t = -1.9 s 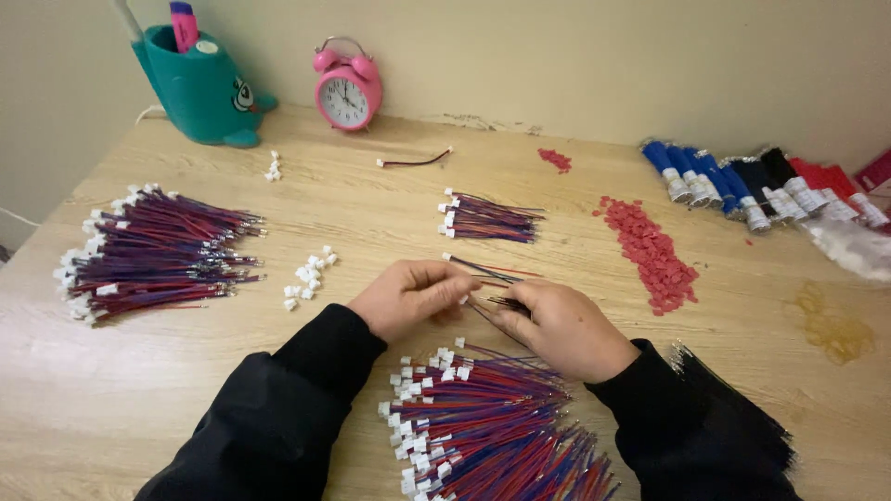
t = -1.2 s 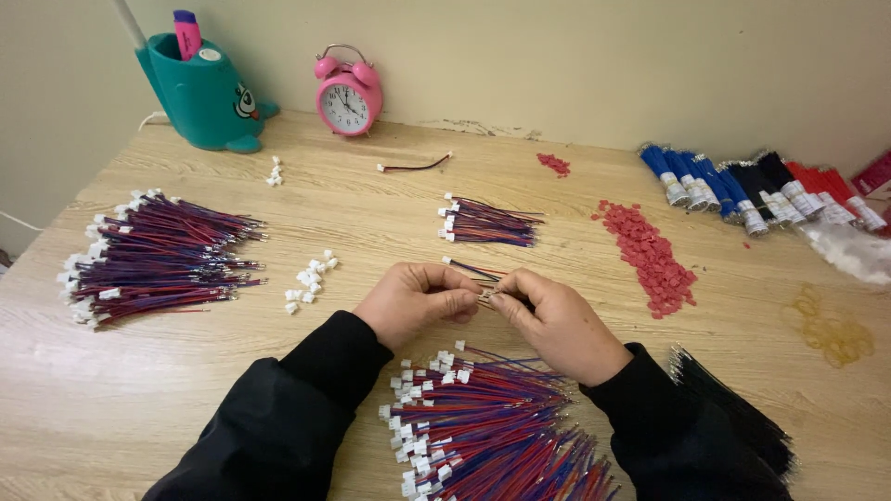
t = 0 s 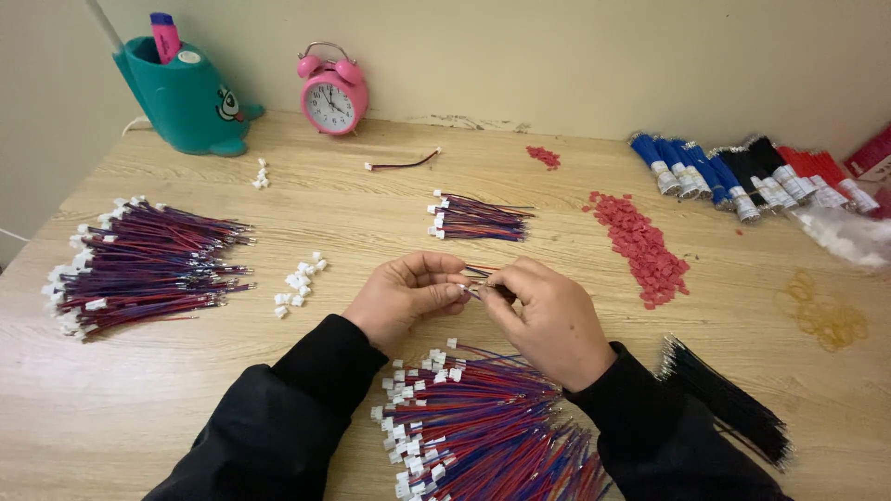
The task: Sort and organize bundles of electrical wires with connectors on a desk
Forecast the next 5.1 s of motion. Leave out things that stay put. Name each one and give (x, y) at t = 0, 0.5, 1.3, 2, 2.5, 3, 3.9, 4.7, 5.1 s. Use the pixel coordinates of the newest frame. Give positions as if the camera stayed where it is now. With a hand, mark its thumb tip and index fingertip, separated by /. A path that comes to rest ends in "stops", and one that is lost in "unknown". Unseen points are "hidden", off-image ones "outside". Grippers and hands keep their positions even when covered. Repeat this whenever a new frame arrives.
small bunch of black wires: (503, 291) (501, 291) (496, 305) (491, 316) (487, 297) (503, 296) (503, 303) (497, 315) (494, 321)
red and blue wire with white connector: hidden hidden hidden (467, 322) (476, 310) (471, 301) (470, 304) (480, 280) (479, 280)
left hand: (461, 291)/(460, 267) (462, 293)/(461, 270) (435, 272)/(437, 252) (454, 327)/(465, 309) (462, 307)/(466, 289) (452, 294)/(464, 287) (454, 305)/(459, 292) (436, 290)/(438, 258) (451, 303)/(466, 293)
right hand: (485, 290)/(484, 291) (484, 290)/(487, 294) (509, 276)/(498, 265) (475, 328)/(486, 323) (483, 303)/(477, 304) (480, 302)/(477, 301) (476, 307)/(484, 307) (480, 334)/(474, 335) (476, 337)/(488, 334)

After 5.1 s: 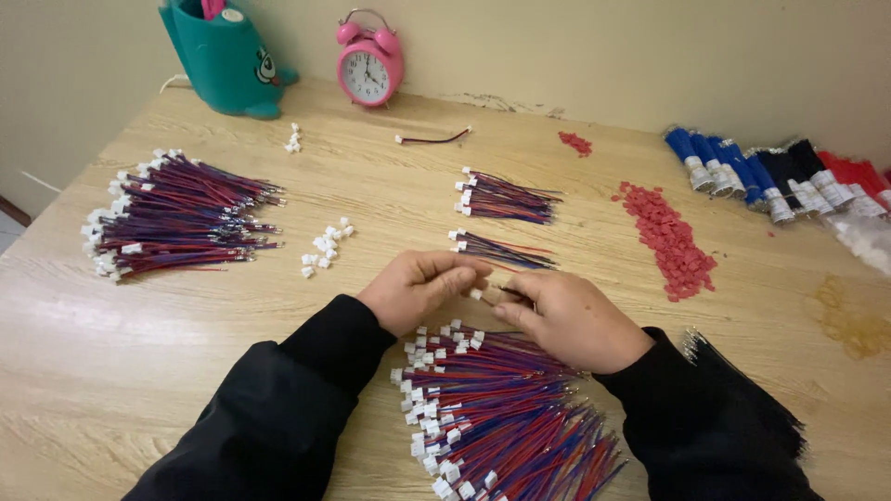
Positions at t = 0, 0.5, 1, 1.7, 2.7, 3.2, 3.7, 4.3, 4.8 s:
small bunch of black wires: (517, 296) (518, 281) (506, 282) (505, 280) (524, 275) (527, 277) (525, 279) (525, 275) (523, 269)
red and blue wire with white connector: (490, 302) (495, 283) (502, 298) (514, 319) (493, 276) (492, 280) (488, 278) (489, 274) (491, 269)
right hand: (498, 310)/(509, 309) (506, 282)/(499, 281) (501, 285)/(489, 291) (494, 285)/(487, 297) (502, 283)/(502, 278) (498, 286)/(499, 284) (497, 283)/(498, 283) (499, 281)/(502, 281) (502, 269)/(494, 268)

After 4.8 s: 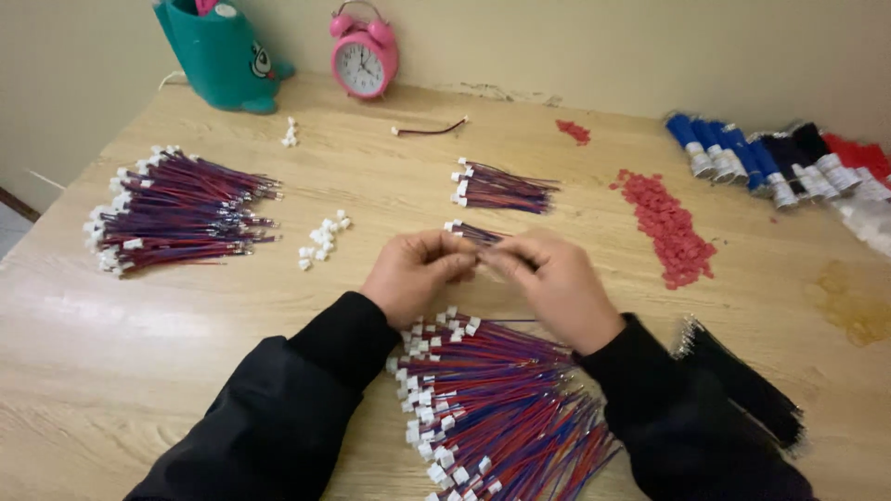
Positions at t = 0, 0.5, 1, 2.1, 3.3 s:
small bunch of black wires: (515, 257) (494, 292) (489, 284) hidden hidden
red and blue wire with white connector: hidden hidden (462, 288) (475, 275) (479, 273)
left hand: (469, 264)/(474, 252) (460, 315)/(467, 296) (452, 293)/(458, 276) (457, 269)/(457, 244) (468, 272)/(466, 243)
right hand: (494, 257)/(487, 256) (481, 296)/(480, 295) (481, 289)/(475, 294) (483, 273)/(487, 273) (480, 272)/(483, 272)

